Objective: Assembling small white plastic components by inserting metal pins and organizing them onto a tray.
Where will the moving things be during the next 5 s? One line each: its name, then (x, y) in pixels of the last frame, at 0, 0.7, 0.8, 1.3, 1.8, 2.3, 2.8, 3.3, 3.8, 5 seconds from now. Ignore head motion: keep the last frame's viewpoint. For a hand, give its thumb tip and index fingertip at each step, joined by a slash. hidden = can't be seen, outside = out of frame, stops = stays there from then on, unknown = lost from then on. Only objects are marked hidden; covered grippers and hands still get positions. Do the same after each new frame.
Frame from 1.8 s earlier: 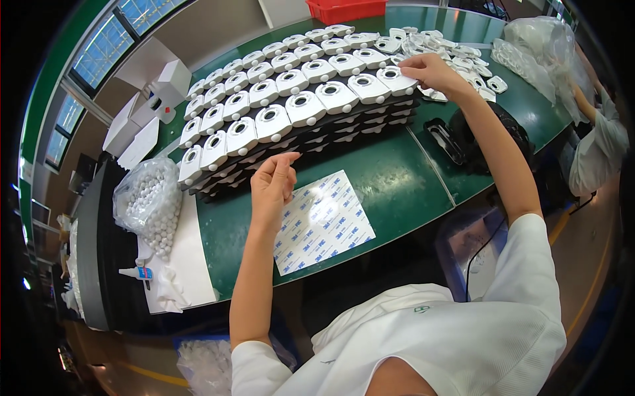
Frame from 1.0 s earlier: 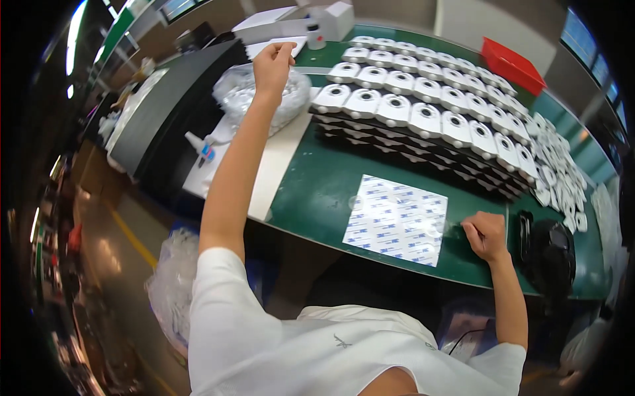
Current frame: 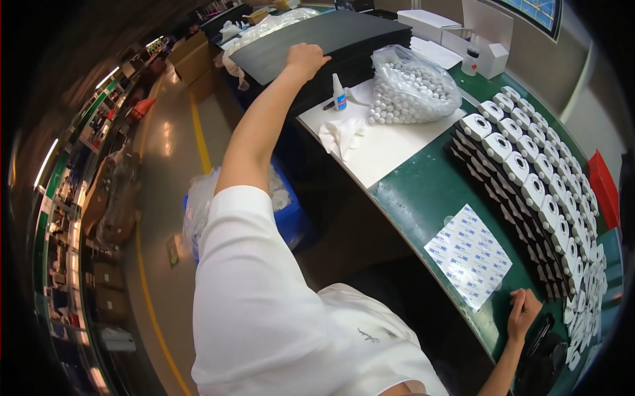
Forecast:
black foam sheet: (317, 40) outside (495, 22) (552, 182) (554, 187) (554, 186) (557, 188) (576, 140) (579, 117) (588, 102)
left hand: (329, 57)/(312, 57) outside (455, 23)/(462, 11) (502, 170)/(524, 156) (450, 97)/(453, 91) (443, 93)/(459, 98) (451, 99)/(464, 103) (447, 88)/(455, 78) (427, 85)/(433, 73) (395, 1)/(421, 19)
right hand: (523, 289)/(515, 297) (521, 290)/(515, 298) (523, 289)/(517, 298) (520, 288)/(516, 295) (562, 296)/(597, 272) (561, 298)/(591, 266) (562, 295)/(587, 269) (599, 278)/(614, 258) unknown

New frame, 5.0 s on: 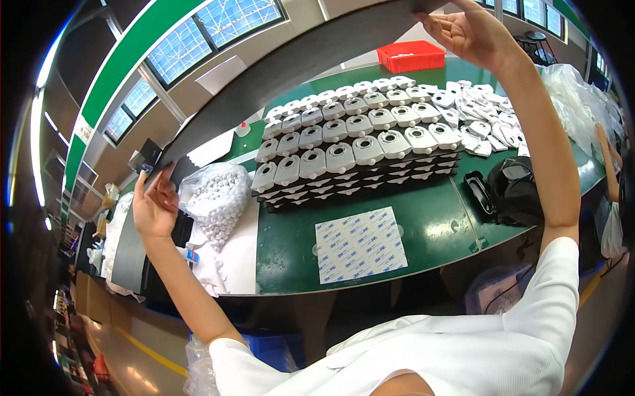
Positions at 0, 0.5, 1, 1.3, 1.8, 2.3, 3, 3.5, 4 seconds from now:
black foam sheet: (283, 67) (281, 62) (296, 62) (300, 62) (231, 120) (78, 357) (206, 384) (211, 362) (211, 362)
black foam sheet: (129, 252) (129, 252) (129, 252) (129, 252) (129, 252) (129, 252) (129, 252) (129, 252) (139, 228)
left hand: (143, 171)/(165, 164) (133, 149)/(160, 147) (149, 140)/(168, 138) (162, 167)/(169, 153) (149, 217)/(154, 202) outside/(114, 388) (242, 372)/(241, 374) (242, 358)/(251, 358) (136, 278)/(135, 285)
right hand: outside/(421, 8) outside (455, 3)/(441, 11) (455, 37)/(441, 28) (396, 62)/(382, 45) (298, 89)/(290, 77) (318, 162)/(306, 153) (366, 148)/(354, 138) (396, 175)/(387, 171)

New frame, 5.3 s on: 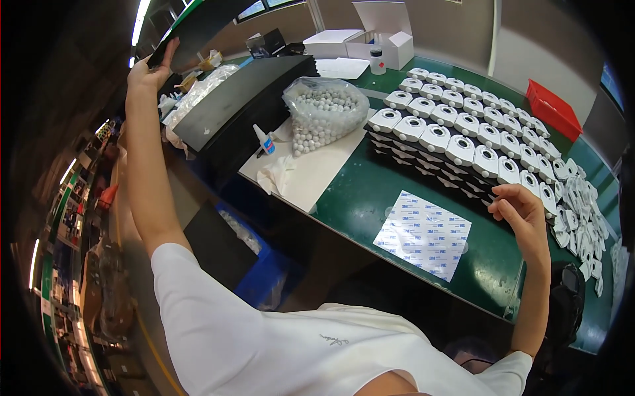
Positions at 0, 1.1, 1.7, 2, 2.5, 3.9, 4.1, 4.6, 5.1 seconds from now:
black foam sheet: (203, 25) (481, 125) (480, 130) (481, 130) (481, 131) (488, 57) (485, 27) (486, 138) (479, 125)
left hand: (154, 50)/(167, 44) (374, 98)/(381, 95) (351, 101)/(372, 101) (352, 102)/(373, 101) (357, 101)/(378, 100) (352, 95)/(347, 74) (358, 79)/(351, 58) (304, 51)/(359, 48) (340, 81)/(358, 70)
right hand: (501, 202)/(496, 193) (572, 196)/(572, 188) (567, 199)/(564, 192) (566, 195)/(560, 188) (572, 202)/(566, 190) (579, 189)/(602, 167) (589, 172)/(611, 153) (594, 164)/(600, 166) (602, 172)/(603, 166)

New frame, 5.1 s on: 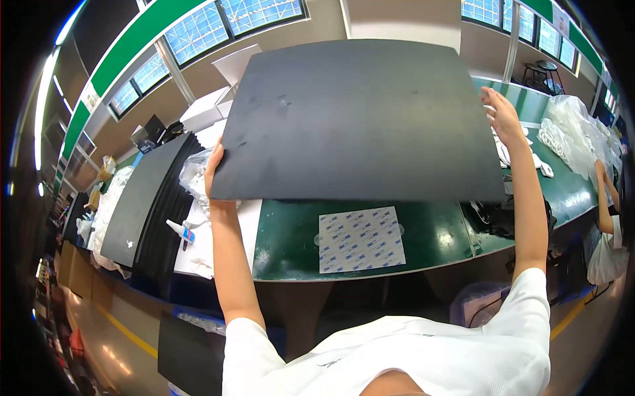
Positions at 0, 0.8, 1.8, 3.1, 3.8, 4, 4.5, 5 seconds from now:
black foam sheet: (357, 124) (365, 130) (369, 129) (357, 131) stops
white plastic housing: hidden hidden hidden (496, 158) (451, 196) (450, 196) (448, 194) (452, 197)
handful of small white balls: hidden hidden hidden hidden hidden hidden (208, 147) (356, 178)
left hand: (222, 147)/(234, 130) (268, 145)/(262, 140) (250, 145)/(269, 150) (242, 162)/(222, 165) (231, 158)/(226, 156) (219, 154)/(213, 154) (206, 144)/(211, 140) (347, 158)/(363, 174)
right hand: (490, 90)/(489, 84) (459, 141)/(464, 132) (460, 141)/(463, 138) (507, 151)/(506, 147) (459, 199)/(459, 194) stops

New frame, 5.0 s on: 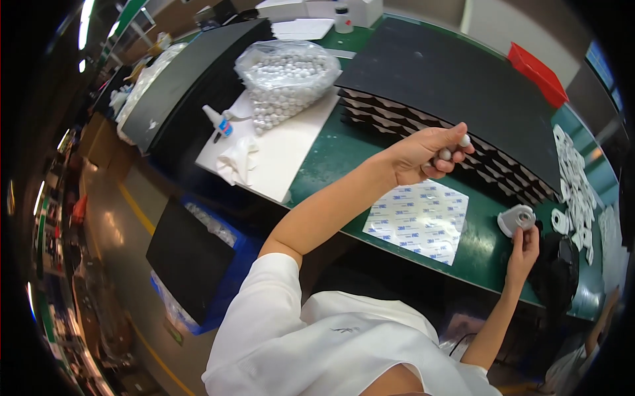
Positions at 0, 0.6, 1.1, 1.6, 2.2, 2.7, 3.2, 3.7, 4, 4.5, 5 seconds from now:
white plastic housing: (517, 220) (454, 186) (445, 183) (451, 182) (490, 183) (470, 197) (488, 178) (479, 150) (406, 48) (380, 46) (380, 46)
handful of small white balls: (453, 148) (428, 149) (423, 152) (424, 156) (434, 163) (434, 161) (437, 166) (432, 156) (412, 141) (429, 150) (432, 154)
left hand: (456, 121)/(461, 147) (444, 141)/(445, 135) (440, 135)/(447, 130) (442, 137)/(449, 133) (454, 170)/(456, 161) (454, 166)/(457, 157) (459, 175)/(455, 174) (451, 170)/(441, 167) (404, 99)/(422, 132) (429, 107)/(440, 140) (444, 121)/(446, 150)
right hand: (520, 228)/(521, 221) (462, 197)/(461, 187) (450, 192)/(451, 185) (453, 191)/(452, 182) (486, 189)/(488, 183) (475, 201)/(484, 201) (483, 185)/(482, 172) (478, 161)/(480, 139) (416, 50)/(418, 45) (361, 23)/(363, 14) (248, 159)/(261, 148)

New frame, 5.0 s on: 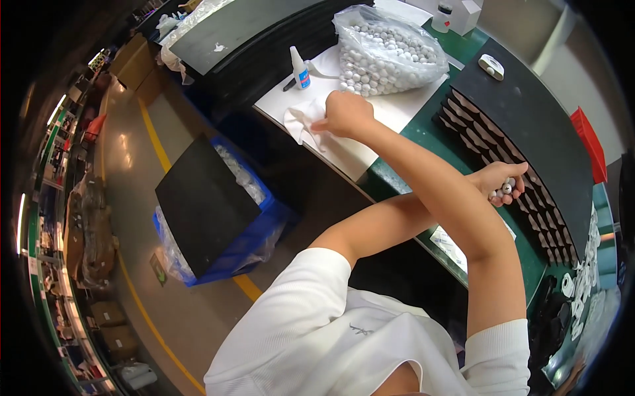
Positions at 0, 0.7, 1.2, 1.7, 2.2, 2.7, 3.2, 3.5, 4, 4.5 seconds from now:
handful of small white balls: (504, 188) (508, 185) (499, 175) (499, 176) (498, 176) (505, 184) (503, 199) (505, 192) (507, 194) (506, 187)
white wiping cloth: (306, 124) (519, 296) (483, 280) (475, 282) (511, 242) (357, 74) (351, 108) stops
white plastic housing: hidden hidden hidden hidden hidden hidden hidden (565, 279) (577, 282) (580, 281)
left hand: (525, 164)/(517, 190) (525, 162)/(517, 183) (518, 153)/(512, 172) unknown
right hand: (321, 121)/(338, 114) (569, 290)/(563, 271) (490, 253)/(491, 243) (484, 245)/(483, 229) (518, 227)/(519, 212) (383, 73)/(386, 61) (600, 218)/(605, 206) (566, 285)/(572, 270) (577, 284)/(581, 280) (583, 287)/(585, 285)

